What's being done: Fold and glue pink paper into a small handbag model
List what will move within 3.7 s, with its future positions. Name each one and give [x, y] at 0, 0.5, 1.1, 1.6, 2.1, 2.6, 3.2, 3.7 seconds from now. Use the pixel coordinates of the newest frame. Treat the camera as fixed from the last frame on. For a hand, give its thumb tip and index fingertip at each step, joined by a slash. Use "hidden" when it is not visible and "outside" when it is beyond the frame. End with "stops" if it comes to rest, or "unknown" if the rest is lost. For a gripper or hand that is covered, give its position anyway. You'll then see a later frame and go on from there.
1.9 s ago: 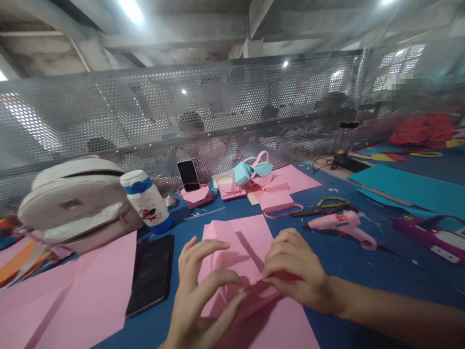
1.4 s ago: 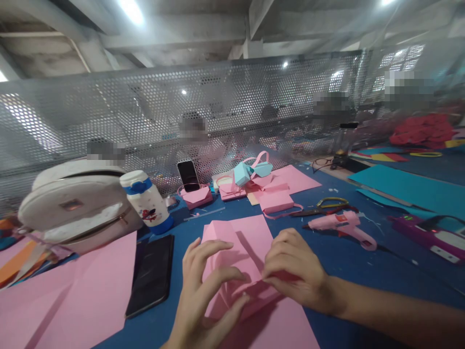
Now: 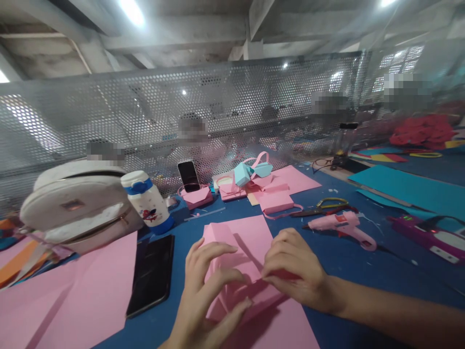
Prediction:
left hand: [235, 285]/[244, 283] [228, 284]/[240, 283] [227, 282]/[238, 286] [230, 281]/[244, 287] [230, 279]/[242, 289] [235, 279]/[241, 273] [229, 274]/[240, 275] [225, 271]/[236, 277]

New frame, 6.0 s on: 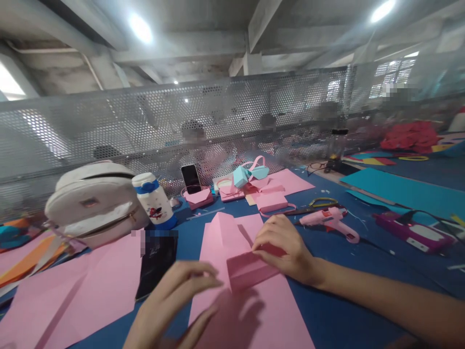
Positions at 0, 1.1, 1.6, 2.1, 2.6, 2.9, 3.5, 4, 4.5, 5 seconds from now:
right hand: [254, 248]/[256, 252] [249, 257]/[251, 257] [249, 258]/[251, 260] [249, 259]/[251, 261] [249, 262]/[250, 265] [249, 261]/[250, 264] [250, 259]/[250, 261] stops

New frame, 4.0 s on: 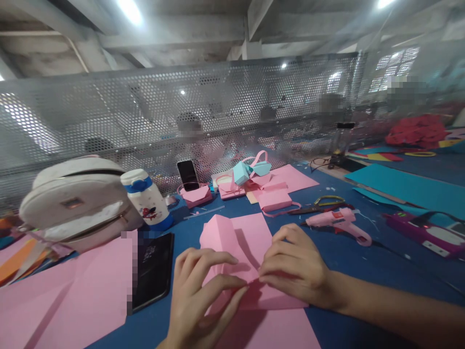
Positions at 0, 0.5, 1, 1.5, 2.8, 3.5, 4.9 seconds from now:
left hand: [234, 276]/[244, 286] [235, 276]/[243, 285] [236, 277]/[244, 286] [244, 277]/[249, 287] [232, 271]/[240, 282] [239, 273]/[247, 280] [235, 276]/[241, 290]
right hand: [260, 273]/[261, 274] [260, 273]/[261, 273] [262, 274]/[261, 276] [258, 283]/[259, 283] [272, 257]/[274, 264] [254, 279]/[256, 278] [259, 269]/[260, 273]

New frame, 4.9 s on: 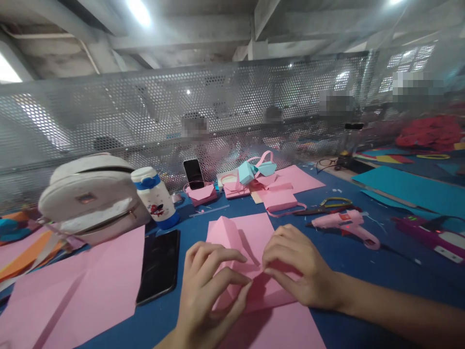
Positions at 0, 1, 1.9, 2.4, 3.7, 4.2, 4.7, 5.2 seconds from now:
left hand: [242, 272]/[249, 285] [247, 275]/[253, 285] [246, 276]/[251, 287] [244, 275]/[250, 288] [237, 269]/[246, 280] [236, 268]/[244, 279] stops
right hand: [266, 266]/[267, 270] [258, 277]/[260, 277] [257, 280]/[259, 280] [264, 274]/[266, 273] [271, 248]/[275, 255] [266, 247]/[272, 253] [271, 237]/[275, 248] [271, 232]/[274, 244]

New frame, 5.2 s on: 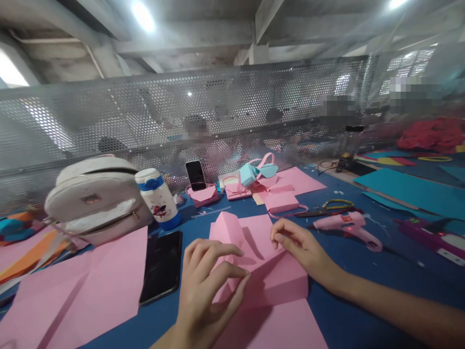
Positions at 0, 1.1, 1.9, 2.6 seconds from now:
folded pink paper bag piece: [250, 264] [243, 249] [237, 237] [227, 254]
left hand: [237, 266]/[246, 278] [228, 253]/[236, 264] [235, 286]/[233, 276] [227, 311]/[234, 306]
right hand: [274, 232]/[277, 244] [284, 236]/[292, 244] [308, 284]/[318, 294] [286, 289]/[309, 304]

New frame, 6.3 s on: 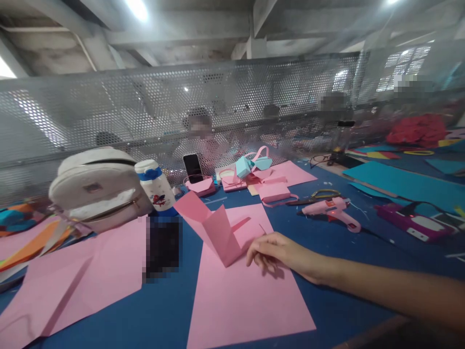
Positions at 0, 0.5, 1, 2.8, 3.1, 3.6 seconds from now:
folded pink paper bag piece: [222, 234] [222, 234] [222, 234] [226, 209] stops
right hand: [249, 243]/[246, 267] [251, 252]/[248, 279] [247, 249]/[238, 235] [232, 218]/[243, 225] [232, 217]/[244, 224] [236, 209]/[246, 219]

